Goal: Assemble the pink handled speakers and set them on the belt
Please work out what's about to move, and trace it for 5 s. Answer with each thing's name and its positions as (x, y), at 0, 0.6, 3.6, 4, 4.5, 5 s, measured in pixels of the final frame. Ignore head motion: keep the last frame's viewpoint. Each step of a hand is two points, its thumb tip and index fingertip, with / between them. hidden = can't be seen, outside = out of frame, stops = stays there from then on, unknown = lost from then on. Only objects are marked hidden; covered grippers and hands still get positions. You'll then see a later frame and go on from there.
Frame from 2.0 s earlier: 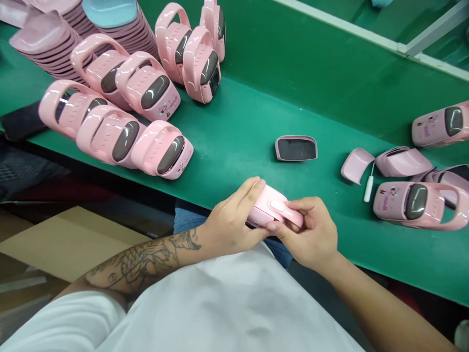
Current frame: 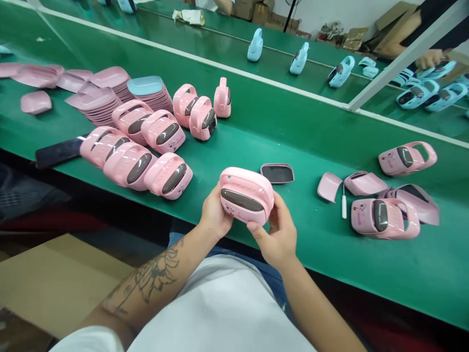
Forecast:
pink handled speaker: (246, 196) (245, 215) (300, 113) (335, 114) stops
left hand: (224, 177)/(231, 183) (251, 241)/(254, 201) (264, 184)/(272, 163) (263, 178)/(273, 157) (265, 176)/(274, 154) (262, 175)/(269, 174)
right hand: (248, 222)/(267, 191) (253, 232)/(253, 197) (277, 128)/(280, 123) (288, 165)/(283, 170) (290, 165)/(284, 170) (293, 157)/(287, 164)

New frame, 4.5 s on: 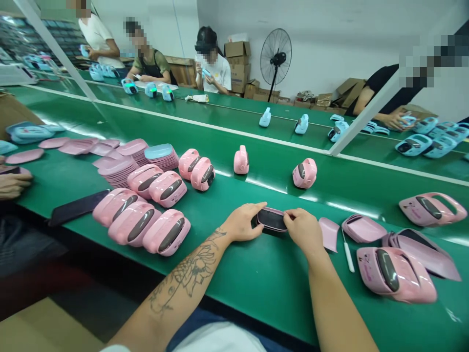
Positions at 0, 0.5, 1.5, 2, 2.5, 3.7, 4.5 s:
pink handled speaker: (241, 161) (241, 161) (249, 160) (264, 199) (229, 270) (231, 279) (233, 283)
pink cover panel with black lining: (273, 220) (273, 220) (313, 201) (328, 214) (287, 274) (246, 283) (247, 287)
left hand: (262, 226)/(268, 204) (259, 225)/(266, 223) (256, 162)/(246, 156) (256, 188)/(265, 194) (232, 267)/(245, 250) (243, 283)/(243, 254) (244, 290)/(242, 253)
right hand: (285, 213)/(280, 217) (286, 206)/(283, 212) (345, 200)/(311, 188) (374, 222)/(329, 198) (324, 303)/(286, 251) (233, 322)/(247, 259) (237, 326)/(247, 265)

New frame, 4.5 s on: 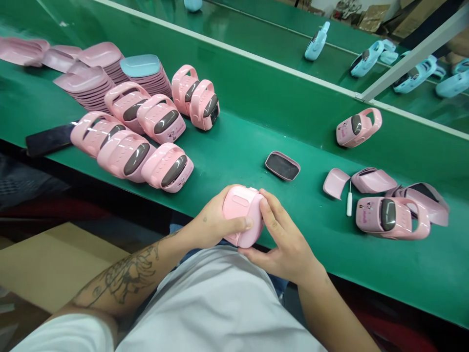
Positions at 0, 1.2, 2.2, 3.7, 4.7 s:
pink handled speaker: (241, 215) (243, 208) (245, 182) (257, 211) (263, 212)
pink cover panel with black lining: (254, 220) (253, 216) (251, 187) hidden hidden
left hand: (253, 221)/(249, 191) (265, 213)/(249, 185) (242, 190)/(240, 159) (250, 227)/(257, 190) (255, 226)/(260, 192)
right hand: (242, 248)/(261, 199) (240, 238)/(262, 195) (285, 200)/(264, 177) (252, 227)/(265, 210) (261, 234)/(279, 220)

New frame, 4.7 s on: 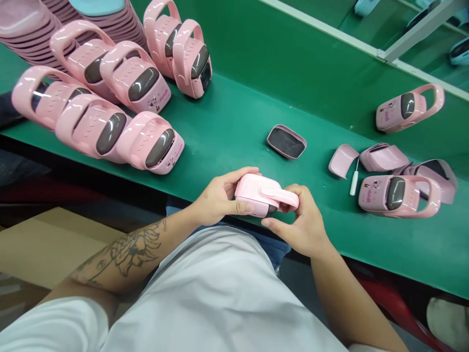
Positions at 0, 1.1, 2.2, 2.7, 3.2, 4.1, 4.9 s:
pink handled speaker: (264, 196) (271, 210) (270, 200) (271, 202) (273, 201) (281, 197) (277, 199)
left hand: (255, 211)/(260, 172) (251, 176)/(272, 187) (250, 168)/(266, 174) (261, 219)/(275, 180) (262, 217)/(277, 187) (274, 215)/(277, 183) (269, 219)/(271, 185)
right hand: (261, 218)/(281, 203) (254, 221)/(266, 188) (263, 218)/(278, 186) (268, 220)/(277, 191) (268, 219)/(280, 194) (270, 213)/(285, 188) (266, 214)/(283, 197)

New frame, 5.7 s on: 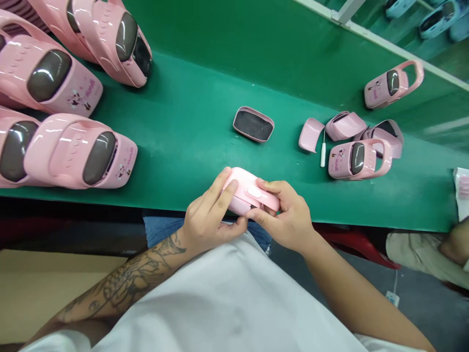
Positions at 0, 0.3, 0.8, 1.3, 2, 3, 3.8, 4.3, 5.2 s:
pink handled speaker: (251, 194) (256, 194) (254, 198) (259, 199) (220, 187) (214, 199) (227, 191) (227, 194) (231, 191)
left hand: (246, 212)/(242, 182) (255, 214)/(248, 183) (254, 226)/(248, 173) (248, 181)/(253, 172) (222, 205)/(211, 162) (206, 219)/(209, 195) (194, 180)/(215, 164) (219, 211)/(221, 179) (224, 210)/(226, 185)
right hand: (245, 213)/(255, 187) (247, 212)/(259, 187) (248, 214)/(261, 196) (244, 215)/(257, 179) (215, 194)/(223, 165) (206, 216)/(222, 192) (218, 211)/(230, 172) (219, 212)/(231, 172) (223, 207)/(235, 172)

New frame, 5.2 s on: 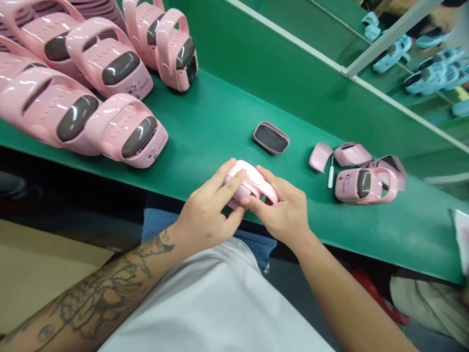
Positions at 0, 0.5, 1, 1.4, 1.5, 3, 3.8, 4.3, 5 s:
pink handled speaker: (249, 184) (259, 192) (272, 198) (266, 204) (267, 203) (261, 143) (252, 152) (266, 144) (315, 92)
left hand: (239, 202)/(248, 174) (248, 208)/(261, 181) (263, 213)/(278, 194) (257, 184)/(264, 173) (271, 170)/(271, 178) (242, 105)/(246, 108) (252, 176)/(252, 133) (269, 166)/(265, 139) (264, 106)/(268, 89)
right hand: (240, 197)/(252, 170) (252, 204)/(266, 176) (267, 208)/(279, 185) (259, 210)/(273, 187) (257, 213)/(272, 189) (253, 153)/(268, 125) (272, 128)/(253, 134) (304, 120)/(270, 133) (332, 77)/(329, 86)

